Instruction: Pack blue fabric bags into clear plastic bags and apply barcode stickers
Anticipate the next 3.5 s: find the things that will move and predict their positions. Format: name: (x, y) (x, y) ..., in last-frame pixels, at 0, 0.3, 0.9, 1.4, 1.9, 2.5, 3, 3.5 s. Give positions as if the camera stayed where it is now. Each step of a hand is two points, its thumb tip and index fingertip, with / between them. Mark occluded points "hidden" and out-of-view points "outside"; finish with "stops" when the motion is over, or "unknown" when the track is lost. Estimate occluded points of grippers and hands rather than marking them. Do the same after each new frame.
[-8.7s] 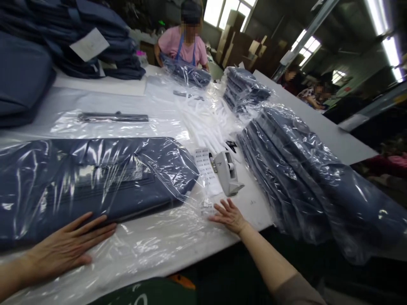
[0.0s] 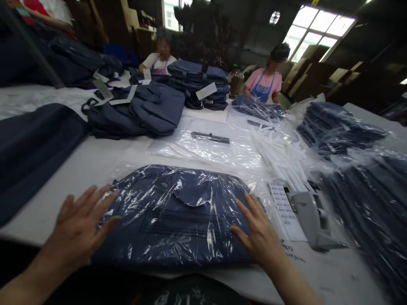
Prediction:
blue bag in clear plastic wrap: (175, 216) (185, 220) (262, 204) (262, 204) (262, 204) (262, 204) (178, 213) (169, 214)
sheet of barcode stickers: (284, 209) (284, 209) (289, 205) (306, 215) (302, 207) (285, 204) stops
small barcode sticker: hidden hidden hidden hidden (313, 228) (292, 208) (194, 202) (195, 200)
right hand: (232, 229)/(234, 204) (246, 246)/(246, 227) (300, 232)/(296, 228) (321, 248)/(321, 240) (308, 232)/(310, 232) (300, 212)/(295, 213) (197, 198)/(198, 199) (196, 199)/(197, 201)

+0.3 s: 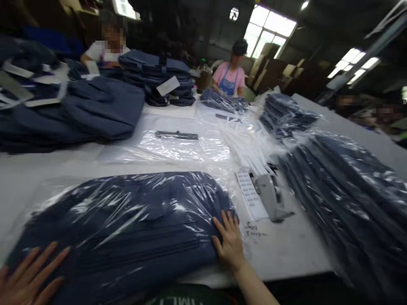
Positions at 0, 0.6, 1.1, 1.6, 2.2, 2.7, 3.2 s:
blue bag in clear plastic wrap: (127, 233) (215, 196) (215, 196) (215, 196) (215, 196) (122, 227) (116, 229)
sheet of barcode stickers: (250, 195) (252, 189) (263, 195) (260, 189) (246, 189) stops
small barcode sticker: hidden hidden hidden (268, 206) (248, 193) (155, 206) (157, 204)
right hand: (214, 237)/(213, 219) (262, 211)/(259, 208) (273, 222)/(273, 215) (264, 211)/(265, 210) (253, 195)/(251, 196) (159, 202)/(159, 203) (160, 203)/(160, 205)

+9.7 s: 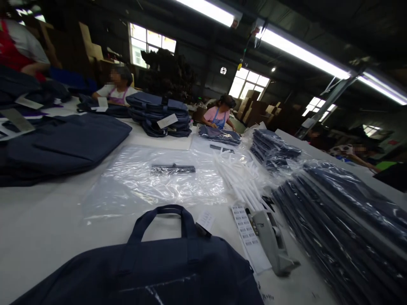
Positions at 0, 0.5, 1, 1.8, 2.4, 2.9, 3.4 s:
blue fabric bag with handles: hidden (156, 267) (184, 264) (188, 263) stops
black and white hang tags: (205, 221) (206, 217) (199, 223) (199, 224) (195, 223) (195, 223) (198, 222)

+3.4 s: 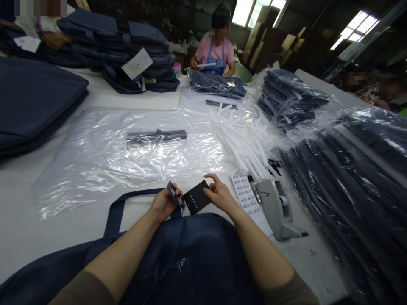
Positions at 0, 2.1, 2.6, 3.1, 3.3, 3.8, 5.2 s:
blue fabric bag with handles: (169, 263) (174, 280) (150, 278) (129, 276) (121, 275) outside hidden
right hand: (205, 190)/(202, 183) (204, 237)/(206, 238) unknown

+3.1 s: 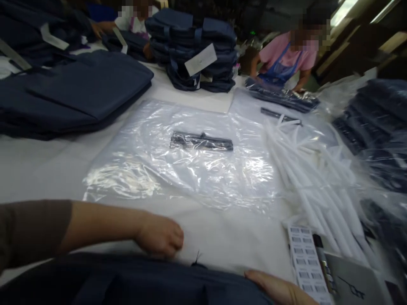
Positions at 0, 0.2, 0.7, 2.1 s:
left hand: (174, 255)/(166, 253) (155, 224)/(166, 214) (125, 288)/(146, 263) (155, 141)/(151, 147)

